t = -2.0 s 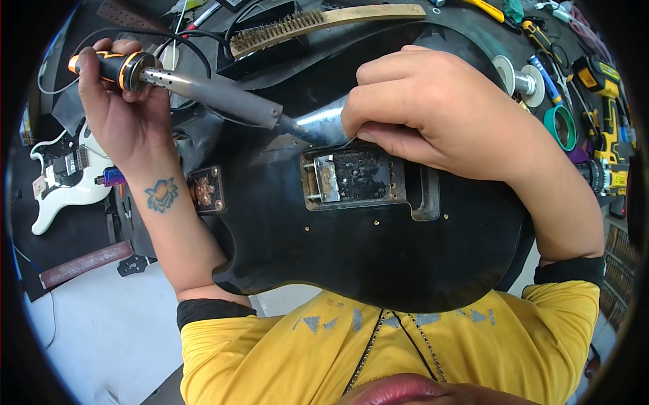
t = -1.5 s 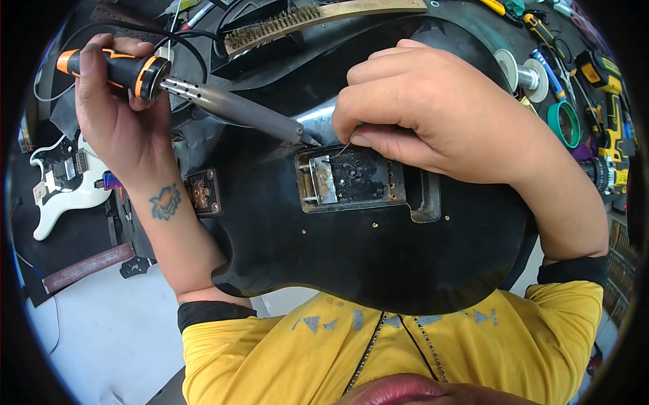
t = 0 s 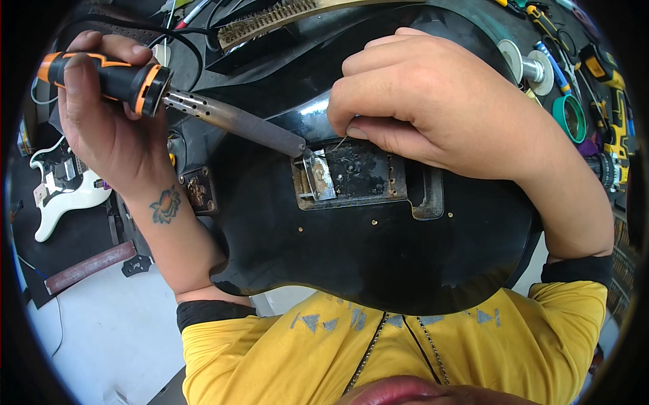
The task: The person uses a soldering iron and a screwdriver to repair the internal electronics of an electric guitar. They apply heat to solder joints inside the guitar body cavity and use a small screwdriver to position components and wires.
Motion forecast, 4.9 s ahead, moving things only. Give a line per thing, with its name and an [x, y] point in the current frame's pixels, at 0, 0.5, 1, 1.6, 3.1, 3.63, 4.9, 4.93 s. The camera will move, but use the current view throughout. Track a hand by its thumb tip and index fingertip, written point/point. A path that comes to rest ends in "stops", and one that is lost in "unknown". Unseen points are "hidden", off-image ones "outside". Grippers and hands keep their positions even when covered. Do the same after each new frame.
thin silver solder wire: [341, 143] [342, 143] [342, 143] [341, 145] [337, 147] [331, 153] [338, 147] [337, 147]
right hand: [364, 127]/[360, 124] [363, 128]/[358, 125] [363, 128]/[359, 125] [362, 131]/[360, 125] [357, 156]/[347, 140] [368, 140]/[357, 130] [372, 137]/[354, 126] [369, 142]/[353, 133]

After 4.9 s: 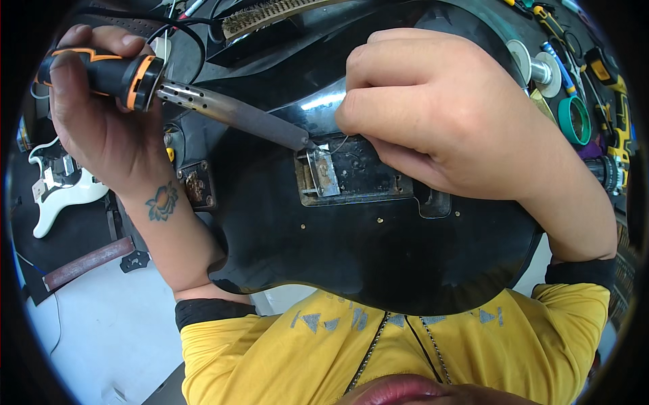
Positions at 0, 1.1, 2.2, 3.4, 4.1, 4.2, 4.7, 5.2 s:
left hand: [58, 74]/[96, 28] [51, 92]/[94, 28] [48, 96]/[89, 32] [57, 80]/[96, 31] [56, 78]/[98, 30] [57, 77]/[97, 30] [55, 84]/[96, 31] [53, 89]/[92, 35]
right hand: [375, 138]/[359, 128] [362, 128]/[358, 114] [371, 142]/[357, 119] [382, 154]/[370, 131] [378, 155]/[369, 133] stops

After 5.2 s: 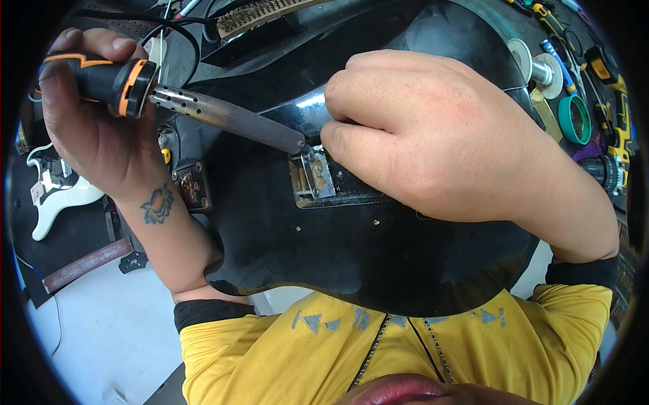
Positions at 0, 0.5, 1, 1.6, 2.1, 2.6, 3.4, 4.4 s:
soldering iron with orange and black handle: [175, 100] [170, 97] [158, 80] [152, 82] [147, 77] [146, 85] [158, 91] [163, 101]
thin silver solder wire: hidden [333, 136] [342, 21] hidden hidden [332, 71] [332, 130] [329, 133]
left hand: [50, 90]/[89, 35] [53, 84]/[92, 33] [46, 91]/[69, 59] [47, 87]/[70, 63] [52, 83]/[71, 69] [52, 84]/[72, 69] unknown
right hand: [374, 155]/[365, 131] [370, 127]/[355, 111] [396, 37]/[367, 22] [386, 99]/[381, 89] [371, 147]/[365, 129] [383, 71]/[364, 59] [380, 122]/[370, 109] [376, 124]/[367, 113]

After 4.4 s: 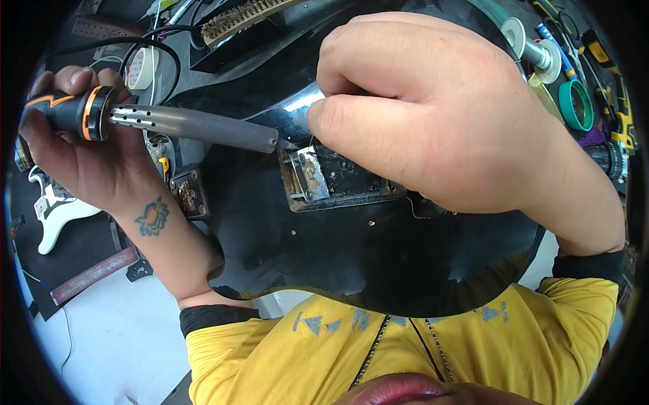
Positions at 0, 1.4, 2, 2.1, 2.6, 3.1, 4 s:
right hand: [361, 127]/[349, 116] [358, 128]/[342, 108] [357, 130]/[341, 107] [358, 132]/[344, 108] [355, 125]/[341, 104] [354, 131]/[347, 115] [351, 139]/[342, 117]

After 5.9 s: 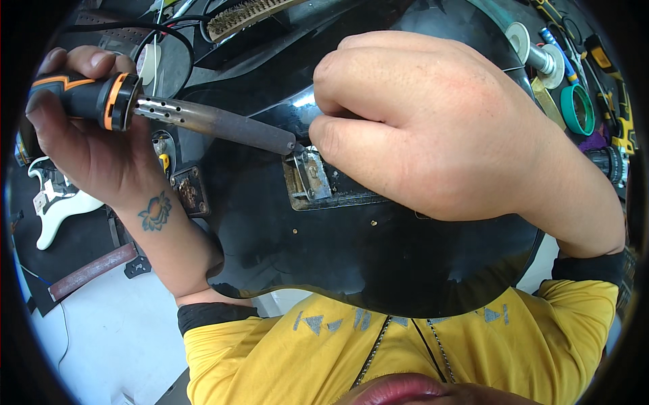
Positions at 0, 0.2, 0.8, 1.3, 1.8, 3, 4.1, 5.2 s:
soldering iron with orange and black handle: [164, 110] [165, 110] [161, 112] [135, 68] [132, 59] [110, 44] [117, 37] [77, 89]
thin silver solder wire: hidden hidden [310, 148] [326, 102] [345, 49] [396, 28] stops
right hand: [354, 146]/[352, 126] [354, 146]/[348, 124] [352, 130]/[359, 121] [385, 95]/[375, 82] [397, 56]/[389, 30] [387, 125]/[390, 115] [371, 166]/[382, 154] [366, 159]/[361, 150]

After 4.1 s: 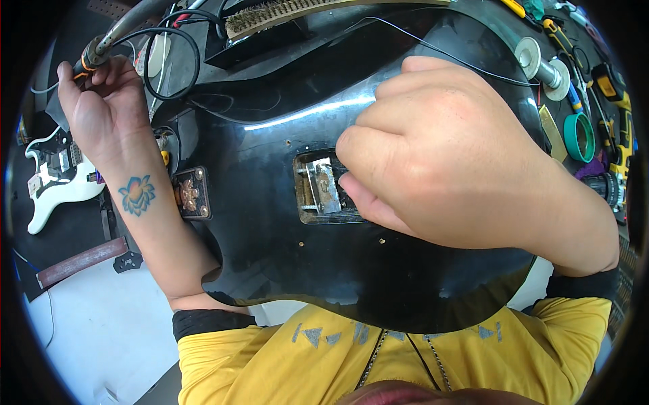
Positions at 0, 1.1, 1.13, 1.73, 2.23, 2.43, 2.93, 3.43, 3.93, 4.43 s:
soldering iron with orange and black handle: [128, 22] [82, 71] [79, 75] [87, 81] [158, 77] [169, 77] [182, 77] [188, 76] [155, 77] [171, 63]
metal spring claw with black ground wire: [326, 186] [320, 188] [320, 189] [325, 188] [329, 188] [332, 186] [335, 184] [337, 183] [338, 182] [343, 179]
left hand: [67, 73]/[81, 70] [66, 71]/[80, 77] [64, 73]/[81, 76] [53, 79]/[79, 77] unknown
right hand: [379, 177]/[392, 164] [374, 169]/[372, 159] [373, 169]/[370, 159] [380, 167]/[379, 160] [386, 165]/[385, 158] [386, 166]/[385, 158] [387, 167]/[386, 157] [390, 167]/[387, 156] [388, 167]/[391, 159] [392, 164]/[391, 156]

